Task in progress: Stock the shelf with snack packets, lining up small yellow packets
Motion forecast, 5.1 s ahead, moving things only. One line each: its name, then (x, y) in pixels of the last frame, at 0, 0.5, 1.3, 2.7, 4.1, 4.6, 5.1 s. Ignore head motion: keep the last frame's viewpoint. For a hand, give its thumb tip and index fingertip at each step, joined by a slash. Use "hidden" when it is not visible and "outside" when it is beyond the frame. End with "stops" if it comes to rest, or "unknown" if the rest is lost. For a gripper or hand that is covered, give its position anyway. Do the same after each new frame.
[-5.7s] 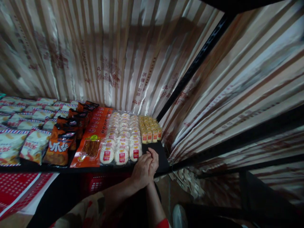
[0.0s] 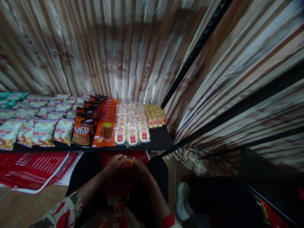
small yellow snack packet: (128, 163) (132, 158) (136, 153) (158, 135) (156, 126) stops
left hand: (126, 156)/(124, 163) (130, 158)/(130, 152) (136, 151)/(137, 149) (155, 140)/(158, 136) (159, 135)/(165, 132) stops
right hand: (133, 157)/(130, 163) (137, 155)/(133, 160) (139, 156)/(138, 151) (157, 139)/(158, 137) (156, 132)/(155, 127) stops

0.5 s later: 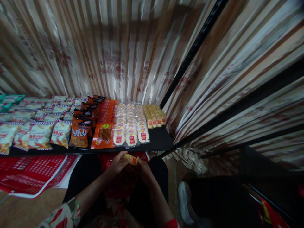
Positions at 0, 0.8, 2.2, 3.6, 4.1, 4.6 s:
small yellow snack packet: (131, 160) (135, 154) (157, 136) (154, 126) stops
left hand: (129, 160)/(129, 154) (135, 152)/(136, 151) (154, 141)/(157, 137) (158, 135)/(164, 132) stops
right hand: (137, 156)/(132, 162) (138, 158)/(137, 152) (156, 140)/(158, 137) (155, 132)/(154, 128) stops

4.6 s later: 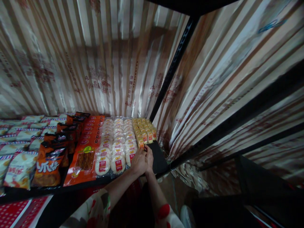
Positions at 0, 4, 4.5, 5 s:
left hand: (146, 159)/(154, 156) (116, 215)/(117, 206) (118, 207)/(120, 200) (117, 203)/(119, 196)
right hand: (144, 153)/(143, 146) (117, 196)/(116, 193) (124, 193)/(123, 190) (129, 192)/(127, 187)

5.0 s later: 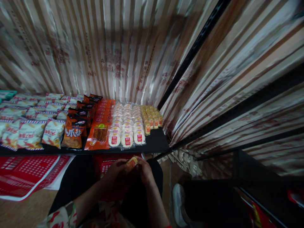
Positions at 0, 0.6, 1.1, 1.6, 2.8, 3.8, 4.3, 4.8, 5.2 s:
small yellow snack packet: (131, 164) (135, 161) (132, 160) (132, 161) (151, 145) (157, 132) (155, 129) stops
left hand: (128, 166)/(129, 162) (132, 165)/(131, 159) (128, 161)/(129, 157) (131, 157)/(134, 157) (151, 143)/(152, 142) (155, 134)/(156, 133) (153, 133)/(153, 130) unknown
right hand: (137, 161)/(135, 158) (141, 159)/(141, 155) (143, 157)/(141, 152) (133, 168)/(132, 156) (151, 150)/(153, 144) (156, 136)/(158, 133) (154, 129)/(157, 127) (153, 128)/(155, 126) (154, 130)/(156, 126)

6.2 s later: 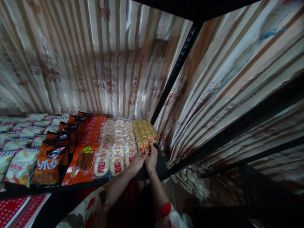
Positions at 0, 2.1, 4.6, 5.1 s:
small yellow snack packet: hidden hidden (109, 210) (116, 209)

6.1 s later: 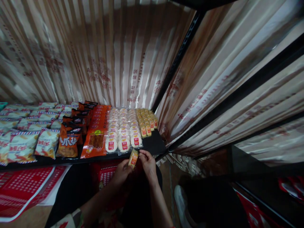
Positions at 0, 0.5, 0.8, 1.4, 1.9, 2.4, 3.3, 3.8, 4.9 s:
small yellow snack packet: (133, 158) (137, 154) (141, 151) (147, 150) (155, 144) (158, 136) (155, 128) stops
left hand: (134, 165)/(135, 162) (136, 160)/(138, 157) (142, 156)/(144, 155) (147, 158)/(149, 154) (147, 157)/(152, 150) (152, 150)/(152, 143) (151, 144)/(152, 137) (150, 143)/(152, 138) (150, 143)/(151, 141)
right hand: (140, 154)/(140, 152) (140, 156)/(139, 154) (141, 156)/(141, 152) (145, 154)/(146, 150) (153, 148)/(156, 145) (156, 138)/(160, 136) (154, 131)/(156, 128) stops

